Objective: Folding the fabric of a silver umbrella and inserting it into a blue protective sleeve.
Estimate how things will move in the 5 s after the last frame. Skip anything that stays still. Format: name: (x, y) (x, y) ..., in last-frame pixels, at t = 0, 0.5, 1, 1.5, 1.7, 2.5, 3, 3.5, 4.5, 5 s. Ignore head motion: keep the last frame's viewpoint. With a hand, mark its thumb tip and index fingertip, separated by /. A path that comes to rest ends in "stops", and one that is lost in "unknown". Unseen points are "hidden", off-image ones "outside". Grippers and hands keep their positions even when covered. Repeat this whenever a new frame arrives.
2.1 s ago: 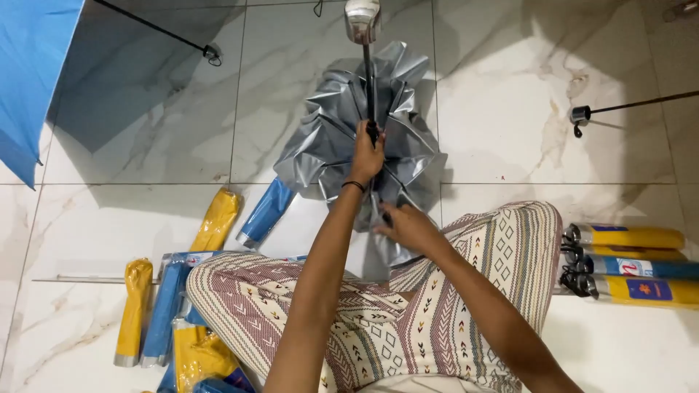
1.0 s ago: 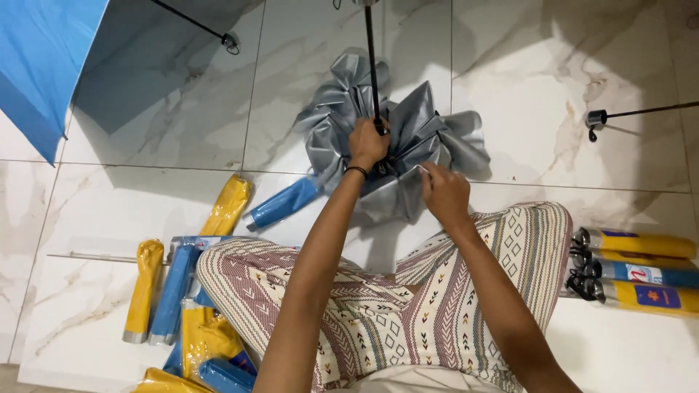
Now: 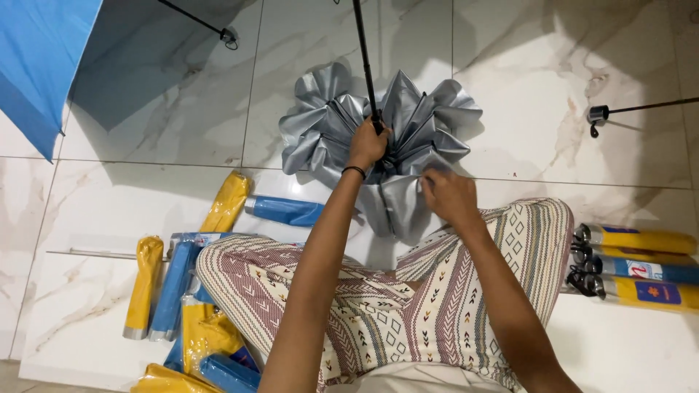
left hand: (387, 127)/(385, 129) (384, 126)/(383, 129) (391, 135)/(390, 133) (391, 148)/(394, 136) (385, 149)/(382, 132) (393, 155)/(393, 142) (378, 139)/(383, 135) (383, 148)/(390, 142) (387, 152)/(387, 143) (398, 157)/(394, 139)
right hand: (421, 182)/(424, 177) (429, 179)/(432, 177) (385, 186)/(381, 173) (391, 167)/(393, 160) (388, 166)/(392, 156) (393, 160)/(388, 155) (416, 169)/(412, 160) (425, 176)/(423, 170) (416, 174)/(413, 170) (400, 159)/(405, 164)

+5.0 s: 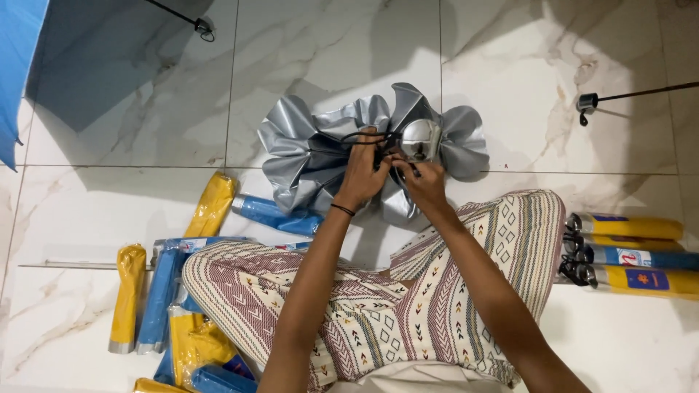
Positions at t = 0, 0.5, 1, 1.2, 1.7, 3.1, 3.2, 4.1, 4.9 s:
silver folding umbrella: (372, 148) (373, 149) (371, 146) (371, 143) (360, 135) (366, 137) stops
left hand: (389, 154)/(385, 136) (385, 154)/(385, 147) (389, 130)/(378, 144) (386, 122)/(376, 144) (373, 110)/(370, 131) (375, 112)/(376, 129) (373, 112)/(374, 128) (371, 111)/(371, 129) (375, 115)/(371, 135)
right hand: (392, 157)/(397, 162) (387, 165)/(401, 169) (386, 185)/(388, 172) (409, 176)/(406, 172) (406, 181)/(411, 170) (397, 202)/(396, 197) (404, 197)/(401, 191) (420, 169)/(421, 166) (412, 170)/(406, 163)

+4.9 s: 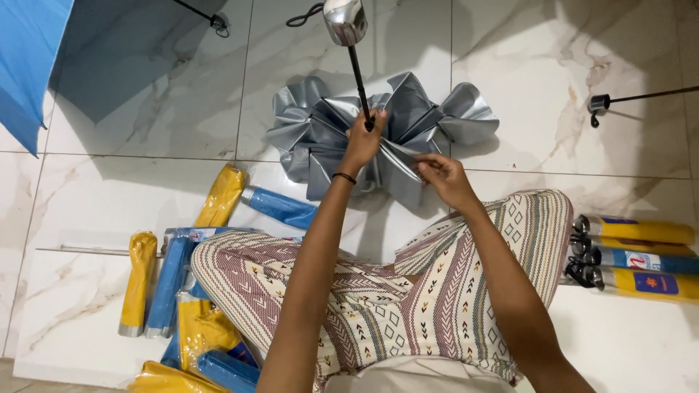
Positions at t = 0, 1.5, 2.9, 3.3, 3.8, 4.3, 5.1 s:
right hand: (420, 164)/(414, 157) (420, 170)/(421, 167) (426, 170)/(430, 173) (431, 176)/(429, 165) (429, 171)/(429, 172) (420, 179)/(428, 172) (442, 151)/(439, 154)

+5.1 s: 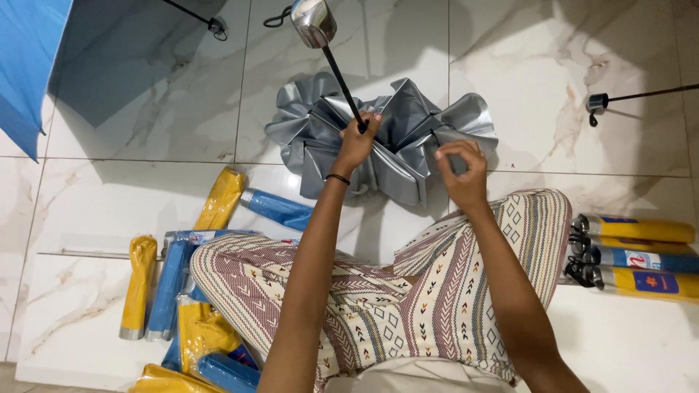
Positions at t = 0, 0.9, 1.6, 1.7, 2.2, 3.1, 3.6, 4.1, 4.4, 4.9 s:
silver folding umbrella: (376, 135) (367, 137) (366, 138) (366, 137) (358, 134) (361, 134) stops
left hand: (379, 111)/(373, 134) (406, 136)/(396, 120) (379, 113)/(374, 121) (377, 113)/(375, 129) (365, 112)/(367, 131) (385, 117)/(388, 139) (387, 115)/(391, 140) (384, 118)/(387, 139) (385, 120)/(389, 138) (389, 121)/(387, 144)
right hand: (440, 152)/(436, 154) (391, 162)/(393, 140) (424, 163)/(425, 165) (426, 170)/(428, 173) (410, 168)/(403, 173) (421, 161)/(405, 153) (419, 160)/(412, 159) (452, 143)/(446, 146) (449, 146)/(442, 141) (443, 148)/(441, 151)

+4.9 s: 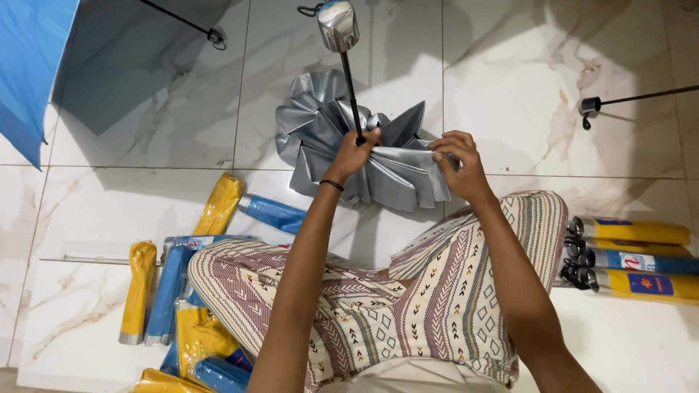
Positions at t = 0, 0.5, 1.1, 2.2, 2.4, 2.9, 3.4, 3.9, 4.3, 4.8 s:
left hand: (381, 127)/(380, 150) (379, 126)/(374, 150) (384, 127)/(394, 126) (373, 129)/(375, 134) (376, 130)/(377, 138) (375, 125)/(375, 139) (376, 128)/(374, 143) (375, 128)/(373, 146) stops
right hand: (434, 153)/(432, 156) (456, 136)/(446, 144) (419, 146)/(415, 134) (423, 158)/(422, 154) (432, 153)/(428, 151) (430, 159)/(429, 151) (433, 154)/(431, 151) (434, 156)/(434, 144) (437, 151)/(434, 151) (436, 156)/(434, 144)

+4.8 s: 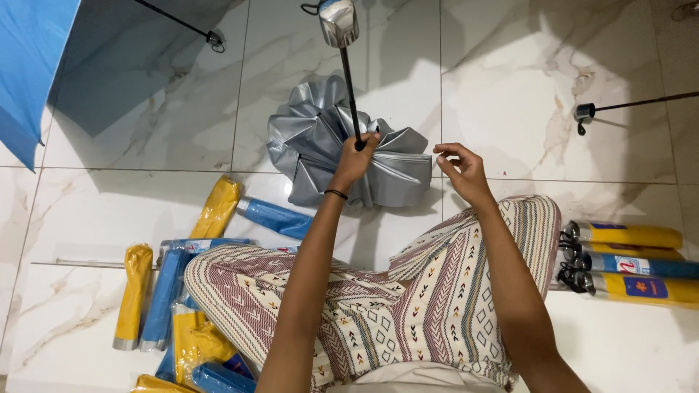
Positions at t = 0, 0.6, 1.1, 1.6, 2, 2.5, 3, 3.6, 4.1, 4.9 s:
left hand: (376, 132)/(372, 153) (379, 144)/(370, 161) (375, 148)/(369, 162) (371, 135)/(362, 157) (367, 133)/(367, 138) (376, 135)/(374, 141) (377, 136)/(375, 146) (376, 135)/(370, 151) (374, 136)/(370, 146) (384, 146)/(377, 158)
right hand: (437, 159)/(435, 147) (404, 180)/(400, 178) (402, 175)/(401, 171) (406, 184)/(409, 186) (416, 176)/(418, 178) (421, 171)/(421, 174) (428, 169)/(423, 169) (427, 167)/(426, 170) (428, 161)/(421, 162) (386, 175)/(381, 172)

